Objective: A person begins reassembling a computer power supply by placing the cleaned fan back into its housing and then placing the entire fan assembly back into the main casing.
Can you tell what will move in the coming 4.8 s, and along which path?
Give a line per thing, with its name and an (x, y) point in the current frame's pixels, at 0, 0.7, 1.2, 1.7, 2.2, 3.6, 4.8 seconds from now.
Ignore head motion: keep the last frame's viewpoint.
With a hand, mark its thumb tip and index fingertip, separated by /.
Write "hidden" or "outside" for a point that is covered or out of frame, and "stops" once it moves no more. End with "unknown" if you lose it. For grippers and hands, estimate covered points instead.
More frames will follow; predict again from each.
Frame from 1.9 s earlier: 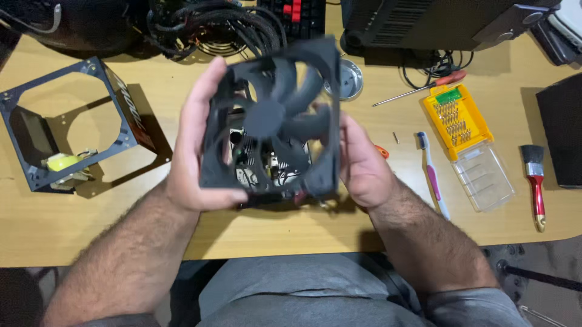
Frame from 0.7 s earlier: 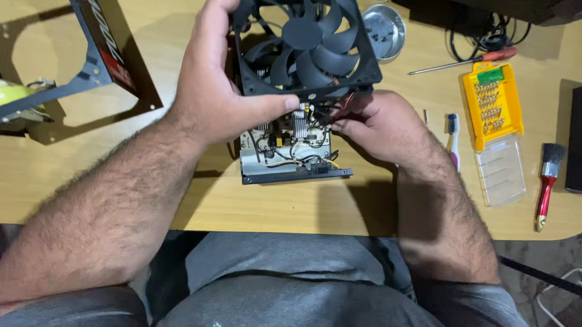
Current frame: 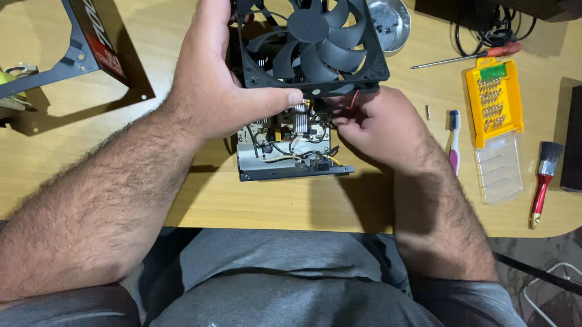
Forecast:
black cooling fan: (309, 30) (311, 33) (311, 33) (306, 31) (311, 40) (300, 106) (291, 111)
left hand: (300, 94)/outside (301, 99)/outside (301, 97)/outside (295, 95)/outside (294, 108)/outside (263, 189)/(259, 55) (242, 180)/(252, 60)
right hand: (342, 122)/(322, 104) (340, 128)/(326, 108) (338, 125)/(326, 111) (334, 125)/(329, 119) (334, 117)/(338, 113) (333, 183)/(344, 79) (345, 147)/(342, 81)

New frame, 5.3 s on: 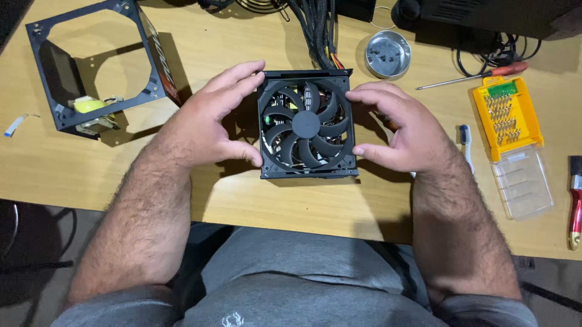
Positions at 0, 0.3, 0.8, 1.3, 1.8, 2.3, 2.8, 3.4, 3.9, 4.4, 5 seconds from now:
black metal power supply cover with fan cutout: (97, 69) (97, 69) (97, 69) (100, 62) (178, 42) (354, 148) (353, 135) (354, 106) (348, 104) (347, 113) (276, 129)
left hand: (262, 172)/(265, 77) (266, 170)/(265, 74) (133, 135)/(107, 124) (92, 120)/(86, 113) (140, 119)/(120, 117) (323, 191)/(299, 178) (329, 270)/(311, 176) (242, 137)/(251, 111) (290, 194)/(278, 119) (290, 216)/(267, 105) (217, 180)/(228, 122)
right hand: (354, 153)/(350, 100) (351, 150)/(352, 101) (360, 143)/(360, 111) (353, 143)/(352, 117) (380, 189)/(394, 98) (429, 245)/(395, 92) (365, 238)/(393, 155) (377, 196)/(399, 125) (369, 190)/(392, 125) (368, 204)/(400, 140) (312, 234)/(312, 130)

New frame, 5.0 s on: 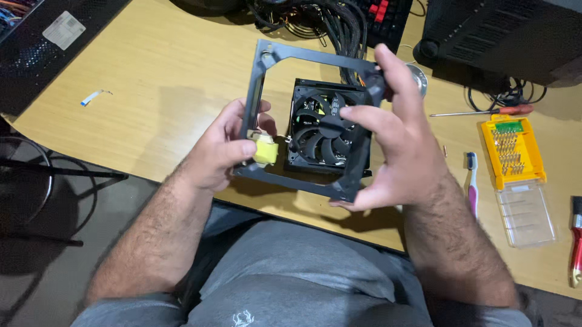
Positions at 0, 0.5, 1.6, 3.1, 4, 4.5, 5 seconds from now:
black cooling fan: (328, 127) (328, 127) (338, 122) (328, 127) (338, 123) stops
black metal power supply cover with fan cutout: (309, 120) (261, 108) (265, 95) (319, 93) (310, 69) (277, 43) (280, 55)
left hand: (256, 152)/(269, 113) (214, 130)/(255, 109) (218, 121)/(265, 106) (287, 117)/(283, 106) (296, 112)/(270, 96) (258, 86)/(279, 100) (263, 98)/(245, 99)
right hand: (329, 208)/(341, 117) (353, 147)/(385, 91) (371, 132)/(369, 105) (390, 128)/(364, 112) (311, 198)/(368, 106) (318, 190)/(365, 110) (320, 191)/(363, 112)

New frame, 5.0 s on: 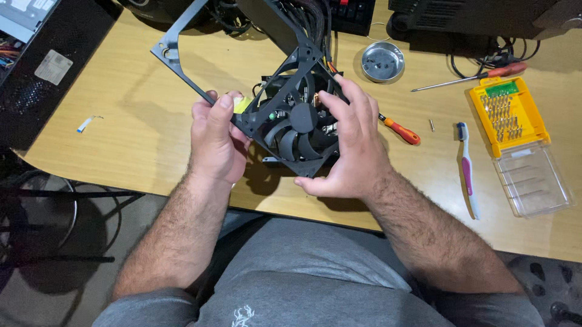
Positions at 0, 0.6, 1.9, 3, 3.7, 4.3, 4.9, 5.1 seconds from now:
black cooling fan: (303, 117) (304, 104) (280, 101) (298, 114) (304, 119) (314, 106) (326, 92) (321, 90)
black metal power supply cover with fan cutout: (238, 56) (277, 74) (264, 77) (297, 104) (304, 108) (302, 92) (311, 83) (308, 83)
left hand: (226, 100)/(215, 105) (267, 122)/(249, 106) (248, 120)/(242, 115) (262, 146)/(278, 95) (271, 143)/(277, 100) (240, 129)/(279, 87) (269, 143)/(270, 107) (273, 136)/(275, 124)
right hand: (297, 183)/(321, 98) (289, 185)/(343, 89) (330, 138)/(351, 80) (313, 155)/(313, 135) (311, 168)/(286, 90) (309, 159)/(297, 79) (311, 148)/(312, 72) (308, 147)/(311, 71)

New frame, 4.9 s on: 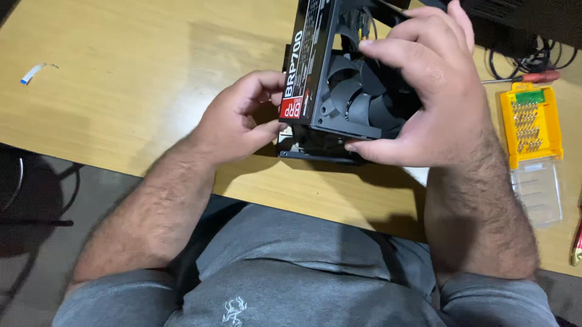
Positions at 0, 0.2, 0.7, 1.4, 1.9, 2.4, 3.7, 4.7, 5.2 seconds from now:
black cooling fan: (380, 84) (374, 80) (370, 83) (367, 85) (364, 87) (375, 83) (376, 89) (393, 65) (396, 68)
black metal power supply cover with fan cutout: (362, 68) (358, 68) (356, 73) (356, 74) (353, 73) (362, 72) (359, 76) (380, 55) (380, 58)
left hand: (285, 130)/(292, 86) (290, 122)/(295, 108) (287, 123)/(305, 120) (281, 138)/(265, 127) (285, 131)/(280, 125) (299, 146)/(306, 73) (312, 121)/(323, 113) (299, 109)/(300, 114) (291, 96)/(281, 89)
right hand: (346, 150)/(365, 53) (342, 147)/(365, 52) (339, 146)/(365, 53) (335, 151)/(357, 57) (336, 150)/(355, 60) (342, 144)/(371, 51) (358, 136)/(369, 63) (360, 135)/(390, 39) (358, 138)/(396, 40)

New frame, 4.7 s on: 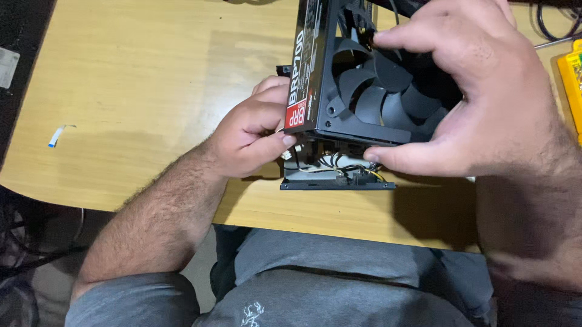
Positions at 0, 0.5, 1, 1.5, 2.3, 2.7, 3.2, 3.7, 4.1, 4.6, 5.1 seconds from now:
black cooling fan: (396, 74) (400, 75) (407, 73) (401, 73) (376, 114) (367, 117) (372, 114) (370, 119) (366, 122) (362, 123) (369, 117)
black metal power supply cover with fan cutout: (377, 65) (378, 67) (385, 64) (382, 66) (357, 99) (353, 104) (365, 101) (362, 107) (358, 111) (353, 113) (360, 108)
left hand: (295, 139)/(300, 139) (290, 118)/(277, 113) (289, 152)/(295, 147) (291, 156)/(290, 149) (314, 152)/(316, 145) (317, 142)/(307, 100) (295, 152)/(330, 126) (301, 151)/(329, 121) (306, 149)/(331, 127) (309, 132)/(332, 117) (311, 151)/(314, 134)
right hand: (369, 158)/(386, 44) (367, 161)/(395, 42) (374, 158)/(402, 42) (369, 159)/(396, 44) (350, 163)/(364, 86) (353, 171)/(357, 93) (367, 169)/(357, 91) (364, 165)/(354, 96) (359, 173)/(350, 99) (354, 169)/(345, 99) (368, 187)/(357, 90)

